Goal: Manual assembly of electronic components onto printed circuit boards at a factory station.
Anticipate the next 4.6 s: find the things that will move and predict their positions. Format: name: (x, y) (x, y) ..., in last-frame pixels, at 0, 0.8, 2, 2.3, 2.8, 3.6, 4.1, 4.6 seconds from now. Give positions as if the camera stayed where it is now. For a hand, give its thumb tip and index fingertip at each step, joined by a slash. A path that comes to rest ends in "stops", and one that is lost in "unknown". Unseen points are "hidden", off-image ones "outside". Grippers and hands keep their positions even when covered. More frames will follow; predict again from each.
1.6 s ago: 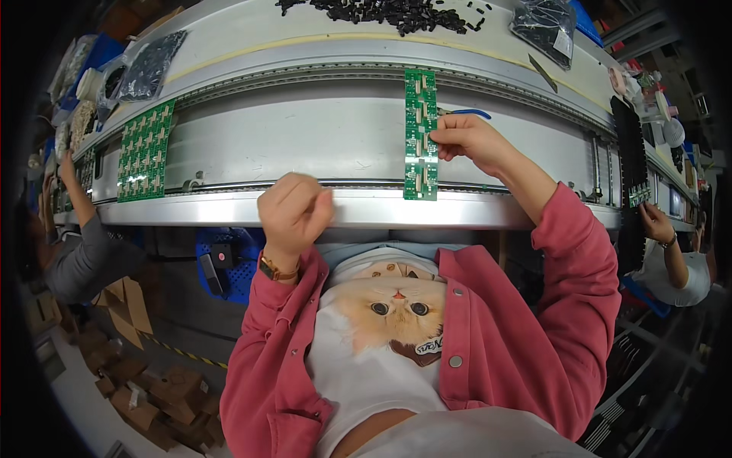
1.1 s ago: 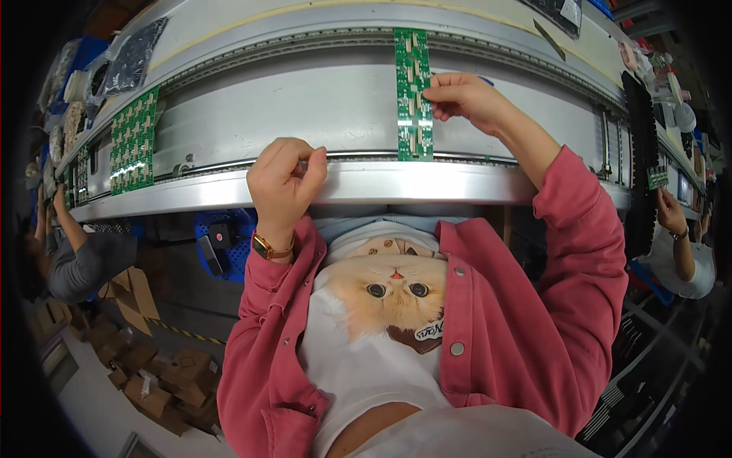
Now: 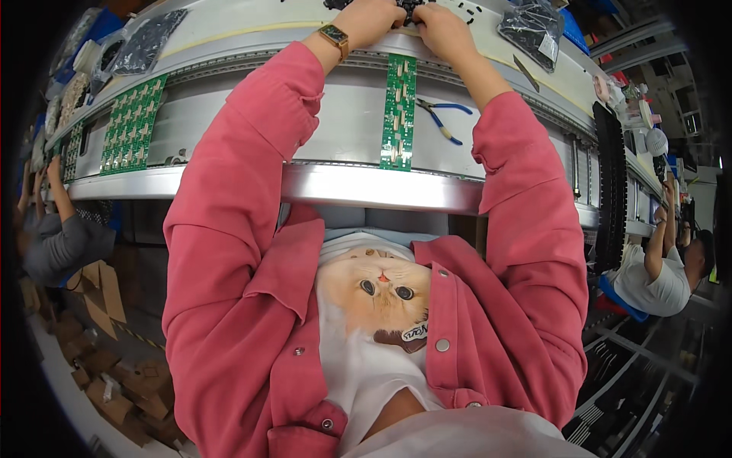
small black capacitor: hidden (418, 146) (406, 148) (406, 148) (404, 149) stops
left hand: (389, 26)/(391, 22) (368, 153)/(376, 145) unknown
right hand: (423, 28)/(415, 20) (410, 143)/(405, 135) (389, 145)/(385, 134) (389, 145)/(384, 135) (391, 145)/(383, 139) (393, 140)/(385, 134) (446, 52)/(445, 46) (419, 42)/(415, 37)

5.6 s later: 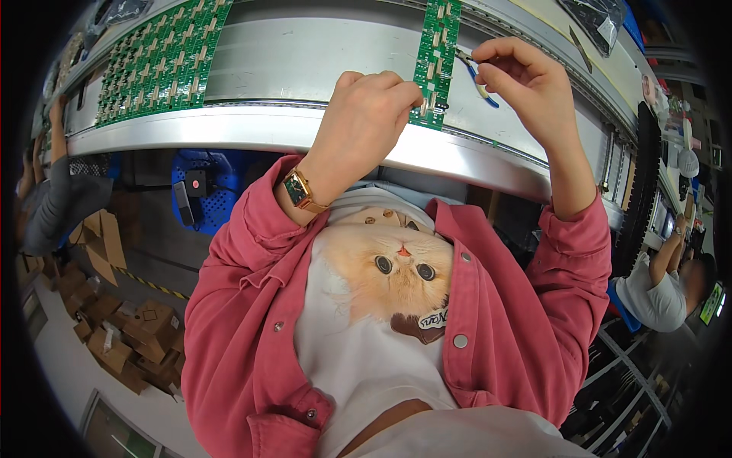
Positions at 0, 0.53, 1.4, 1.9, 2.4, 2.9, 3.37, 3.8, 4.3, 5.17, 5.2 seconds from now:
small black capacitor: (408, 118) (415, 133) stops
small black capacitor: (472, 60) (468, 90) (439, 109) (445, 111) stops
small black capacitor: hidden hidden hidden hidden (448, 89) (415, 133) (419, 135) (418, 128) (417, 119) stops
small black capacitor: hidden hidden hidden hidden hidden hidden (479, 30) (476, 29) (477, 54) (454, 85) (453, 86)
left hand: (404, 107)/(411, 101) outside outside outside (433, 97)/(449, 95) (411, 141)/(421, 135) (403, 143)/(410, 139) (405, 139)/(412, 135) (394, 114)/(401, 101) outside outside
right hand: (483, 73)/(474, 57) (475, 106)/(464, 89) (453, 113)/(443, 108) (477, 82)/(465, 69) (522, 12)/(518, 8) (500, 11)/(498, 6) (482, 26)/(479, 19) (476, 28)/(470, 19) (482, 66)/(471, 49) (466, 93)/(457, 82) (464, 92)/(456, 82)

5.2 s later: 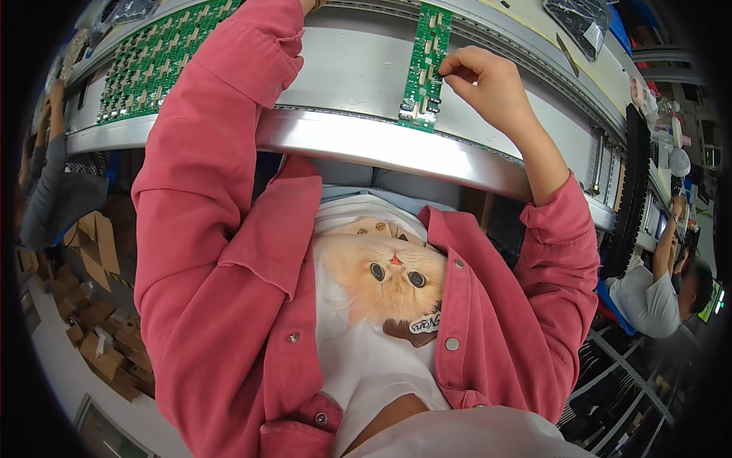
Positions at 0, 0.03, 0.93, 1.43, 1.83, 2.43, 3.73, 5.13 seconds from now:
small black capacitor: hidden hidden (426, 25) (417, 56) (412, 70) hidden (412, 68) (412, 68)
small black capacitor: hidden hidden (512, 6) outside (472, 2) (454, 23) (440, 67) (435, 55)
left hand: outside outside (408, 22)/(414, 22) (407, 55)/(416, 52) (402, 68)/(404, 65) (409, 67)/(407, 65) outside (397, 49)/(408, 50)
right hand: (452, 81)/(443, 70) (451, 80)/(442, 71) (509, 15)/(505, 9) (504, 6)/(500, 3) (476, 14)/(473, 9) (462, 31)/(451, 20) (452, 68)/(444, 62) (446, 66)/(438, 52)

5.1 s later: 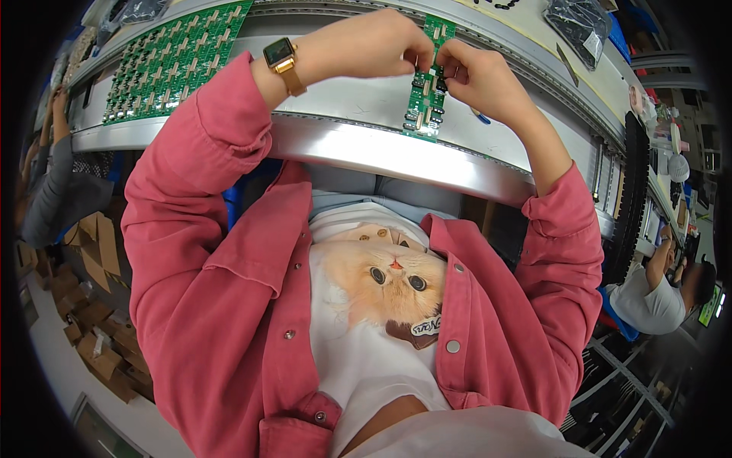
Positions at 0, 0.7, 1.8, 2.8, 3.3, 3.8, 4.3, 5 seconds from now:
small black capacitor: (441, 72) (441, 70) (440, 79) (451, 67) (474, 108) (457, 127) (456, 132) (451, 74)
small black capacitor: (417, 66) (416, 99) hidden hidden hidden (437, 114) (439, 116) (401, 106)
left hand: (407, 67)/(417, 68) (400, 94)/(409, 100) (391, 92)/(400, 96) (397, 82)/(407, 84) (442, 103)/(455, 100) (433, 122)/(449, 114) (437, 122)/(453, 117) (381, 108)/(394, 97)
right hand: (451, 83)/(444, 69) (452, 80)/(444, 65) (447, 79)/(441, 74) (452, 67)/(444, 49) (479, 111)/(481, 78) (466, 132)/(483, 100) unknown

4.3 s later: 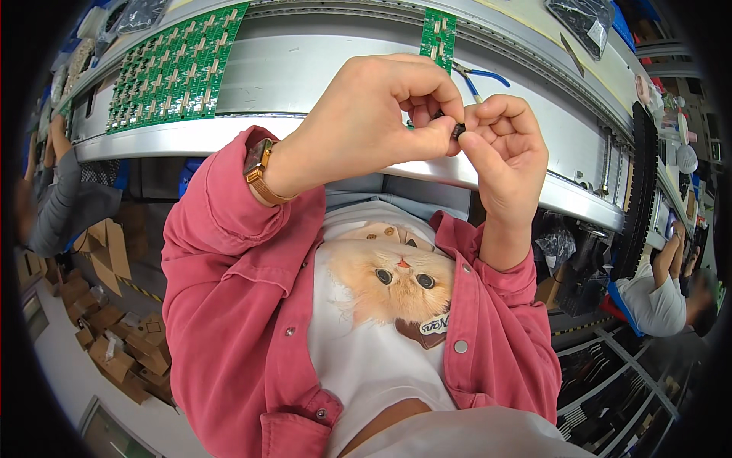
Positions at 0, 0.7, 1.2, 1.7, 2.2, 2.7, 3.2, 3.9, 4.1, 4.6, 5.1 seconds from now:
small black capacitor: (457, 131) (452, 70) (441, 73) (438, 72) (446, 73) stops
small black capacitor: (438, 116) (402, 107) (401, 114) (395, 114) (388, 90) (422, 76) (420, 81) (418, 86) stops
small black capacitor: hidden hidden hidden hidden hidden hidden (516, 20) (467, 34) (451, 48) (441, 48) (440, 48)
left hand: (428, 128)/(444, 122) (374, 114)/(385, 102) (365, 112)/(378, 95) (355, 109)/(369, 96) (358, 87)/(379, 73) (429, 69)/(440, 63) (449, 71)/(455, 66) outside outside outside outside

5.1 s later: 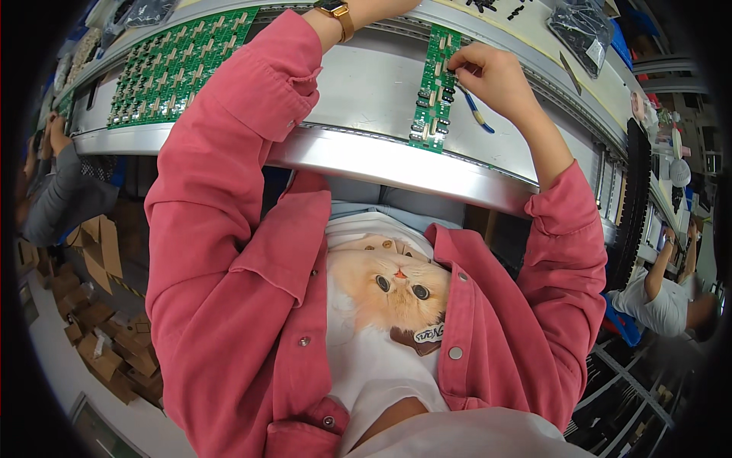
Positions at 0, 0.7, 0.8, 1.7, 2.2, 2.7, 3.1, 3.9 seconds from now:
small black capacitor: hidden hidden hidden (481, 34) (462, 62) stops
small black capacitor: hidden hidden hidden hidden hidden hidden (442, 27) (440, 75)
left hand: outside (422, 61)/(427, 57) (424, 60)/(428, 57) (408, 2)/(409, 3) outside outside (431, 32)/(435, 31) (432, 74)/(436, 75)
right hand: (463, 72)/(453, 68) (517, 23)/(510, 11) (519, 20)/(511, 9) (488, 40)/(480, 30) (474, 66)/(466, 60) (473, 68)/(464, 63) (522, 29)/(511, 14) (521, 18)/(516, 9)

